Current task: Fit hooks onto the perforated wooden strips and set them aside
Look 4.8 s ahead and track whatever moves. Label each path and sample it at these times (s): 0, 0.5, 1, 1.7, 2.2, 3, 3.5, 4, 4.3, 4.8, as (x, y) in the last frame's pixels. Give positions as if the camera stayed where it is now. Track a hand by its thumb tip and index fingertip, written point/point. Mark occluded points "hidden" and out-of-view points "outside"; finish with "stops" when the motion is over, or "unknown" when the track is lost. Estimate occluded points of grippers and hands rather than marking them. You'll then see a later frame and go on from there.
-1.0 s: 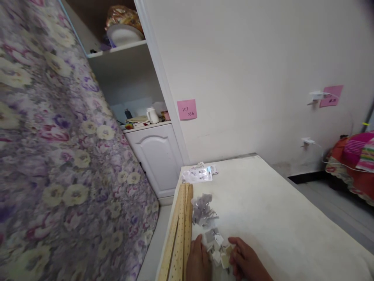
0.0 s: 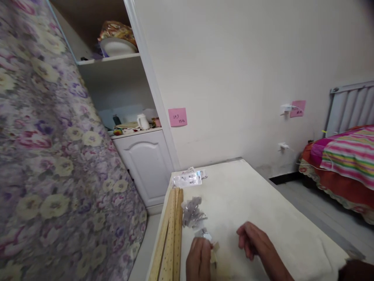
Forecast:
perforated wooden strip: (170, 236) (170, 236) (170, 236) (170, 236) (170, 236) (173, 231) (213, 231) (262, 232) (262, 240) (259, 247)
right hand: (245, 223)/(239, 239) (256, 191)/(246, 219) (253, 192)/(246, 219) (253, 192)/(246, 220) (243, 208)/(243, 226) (241, 253)/(250, 272) (253, 213)/(248, 213) (284, 211)/(284, 209) (280, 222)/(278, 216) (257, 260)/(249, 251)

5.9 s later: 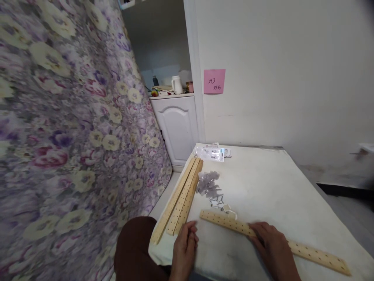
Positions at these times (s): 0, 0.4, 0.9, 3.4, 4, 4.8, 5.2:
perforated wooden strip: (266, 237) (260, 239) (258, 236) (241, 225) (231, 226) (227, 222) (228, 223)
left hand: (194, 230)/(196, 223) (196, 228)/(195, 215) (198, 223)/(199, 214) (195, 226)/(197, 218) (196, 227)/(199, 217) (198, 226)/(201, 228) (198, 226)/(201, 229)
right hand: (251, 234)/(248, 227) (247, 240)/(244, 231) (247, 239)/(244, 229) (206, 211)/(207, 212) (206, 213)/(207, 216) (206, 213)/(203, 216) (205, 216)/(202, 216)

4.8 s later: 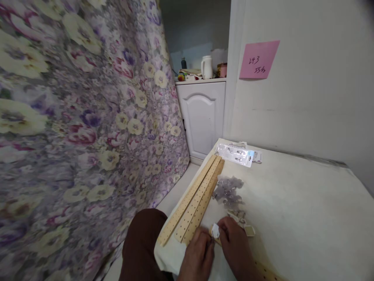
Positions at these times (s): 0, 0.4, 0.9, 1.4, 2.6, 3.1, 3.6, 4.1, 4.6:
white square hook: (215, 231) (216, 231) (216, 230) (216, 231) (216, 231) (215, 233) (214, 224) (214, 216) (214, 215)
left hand: (211, 243)/(215, 248) (211, 243)/(214, 247) (212, 243)/(215, 247) (212, 243)/(215, 247) (212, 244)/(219, 235) (212, 245)/(214, 231) (209, 247)/(212, 247) (212, 248)/(216, 248) (213, 246)/(216, 249)
right hand: (222, 228)/(219, 231) (221, 231)/(217, 229) (221, 231)/(216, 229) (220, 230)/(217, 231) (224, 241)/(215, 240) (247, 258)/(242, 244) unknown

